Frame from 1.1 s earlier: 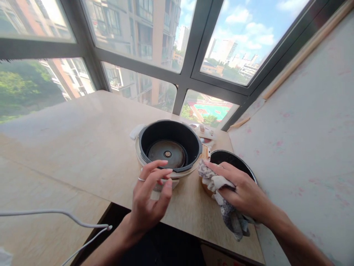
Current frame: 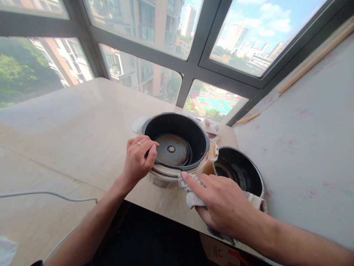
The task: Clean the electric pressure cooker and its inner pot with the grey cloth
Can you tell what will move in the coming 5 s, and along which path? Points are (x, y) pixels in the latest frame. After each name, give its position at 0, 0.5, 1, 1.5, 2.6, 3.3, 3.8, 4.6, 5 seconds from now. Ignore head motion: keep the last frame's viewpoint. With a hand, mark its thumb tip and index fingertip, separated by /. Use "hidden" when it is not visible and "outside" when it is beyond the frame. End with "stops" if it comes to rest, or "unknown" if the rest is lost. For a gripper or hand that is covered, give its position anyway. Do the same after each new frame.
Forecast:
grey cloth: (202, 197) (201, 209) (212, 214) (214, 201) (239, 182) (236, 187) (242, 182) (256, 160) (253, 173)
right hand: (198, 199)/(183, 174) (192, 197)/(175, 174) (200, 195)/(181, 174) (207, 185)/(189, 174) (220, 165)/(212, 161) (224, 173)/(204, 162) (225, 163)/(209, 159) (238, 137)/(227, 131) (222, 154)/(214, 151)

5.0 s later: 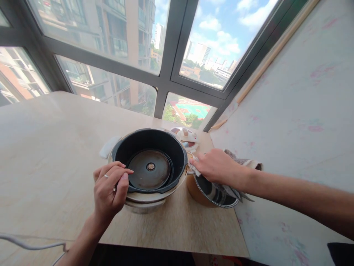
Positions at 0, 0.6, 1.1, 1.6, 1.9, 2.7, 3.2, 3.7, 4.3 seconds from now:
grey cloth: (227, 181) (219, 165) (191, 143) (187, 141) (194, 148) (212, 154) (212, 168) (208, 192) (168, 213)
left hand: (125, 175)/(133, 177) (123, 176)/(132, 172) (120, 171)/(103, 154) (122, 168)/(105, 153) (122, 169)/(106, 154) (124, 167)/(110, 152) (125, 168)/(111, 152) (127, 169)/(113, 152) (127, 170)/(114, 152)
right hand: (199, 166)/(193, 164) (203, 143)/(198, 142) (183, 129)/(175, 119) (173, 131)/(166, 133) (180, 137)/(175, 137) (199, 142)/(196, 144) (198, 149)/(196, 152) (197, 164)/(193, 157) (172, 211)/(180, 187)

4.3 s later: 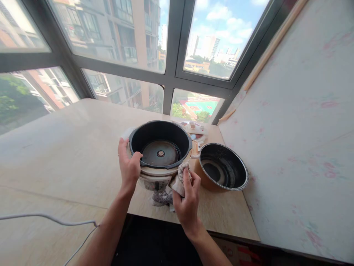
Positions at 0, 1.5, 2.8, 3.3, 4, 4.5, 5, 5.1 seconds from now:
grey cloth: (174, 187) (163, 213) (121, 173) (118, 143) (125, 158) (120, 164) (124, 150) (128, 155)
left hand: (140, 153)/(129, 138) (109, 163)/(120, 155) (121, 177)/(111, 167) (121, 149)/(113, 142) (128, 159)/(122, 155) (129, 171)/(108, 166) (132, 144)/(132, 142) (135, 141)/(135, 140)
right hand: (178, 187)/(184, 166) (174, 200)/(175, 184) (129, 204)/(121, 190) (200, 137)/(203, 132) (186, 137)/(188, 135) stops

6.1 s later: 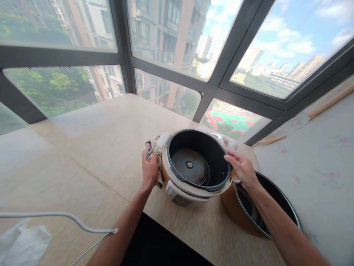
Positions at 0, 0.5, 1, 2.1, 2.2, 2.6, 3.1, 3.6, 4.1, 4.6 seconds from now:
grey cloth: (153, 155) (155, 184) (160, 139) (151, 163) (152, 160) (144, 176) (143, 201) (165, 212) (200, 225) (247, 249)
left hand: (155, 155)/(152, 149) (152, 187)/(143, 175) (164, 136)/(164, 124) (147, 169)/(147, 141) (152, 168)/(159, 144) (154, 169)/(164, 150) (155, 189)/(167, 166) (176, 204)/(174, 177) (211, 229)/(204, 201) outside/(234, 236)

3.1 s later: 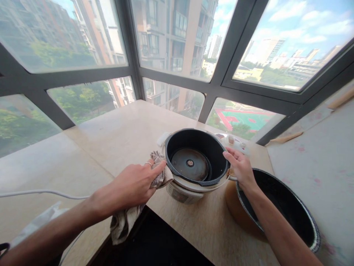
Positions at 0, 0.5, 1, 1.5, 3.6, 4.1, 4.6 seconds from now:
grey cloth: (141, 191) (159, 201) (192, 216) (238, 242) hidden (150, 160) (157, 159)
left hand: (152, 181)/(164, 161) (169, 195)/(170, 172) (201, 220)/(197, 194) (233, 264)/(226, 230) unknown
right hand: (223, 151)/(222, 147) (223, 151)/(223, 148) (223, 151)/(223, 147) (223, 151)/(223, 147) (232, 149)/(225, 148) (234, 149)/(225, 149) (241, 150)/(226, 149)

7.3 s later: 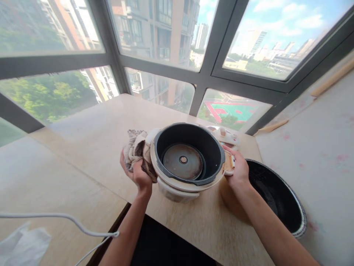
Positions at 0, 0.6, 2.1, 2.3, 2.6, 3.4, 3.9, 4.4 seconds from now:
grey cloth: (138, 153) (152, 161) hidden (145, 160) (148, 175) (173, 179) (154, 173) (145, 179)
left hand: (138, 159)/(122, 148) (161, 141)/(160, 135) unknown
right hand: (228, 149)/(223, 146) (227, 151)/(223, 146) (225, 149)/(223, 146) (226, 150)/(222, 146) (226, 150)/(223, 146) (229, 157)/(230, 153) (230, 180)/(228, 171) (199, 196)/(206, 184)

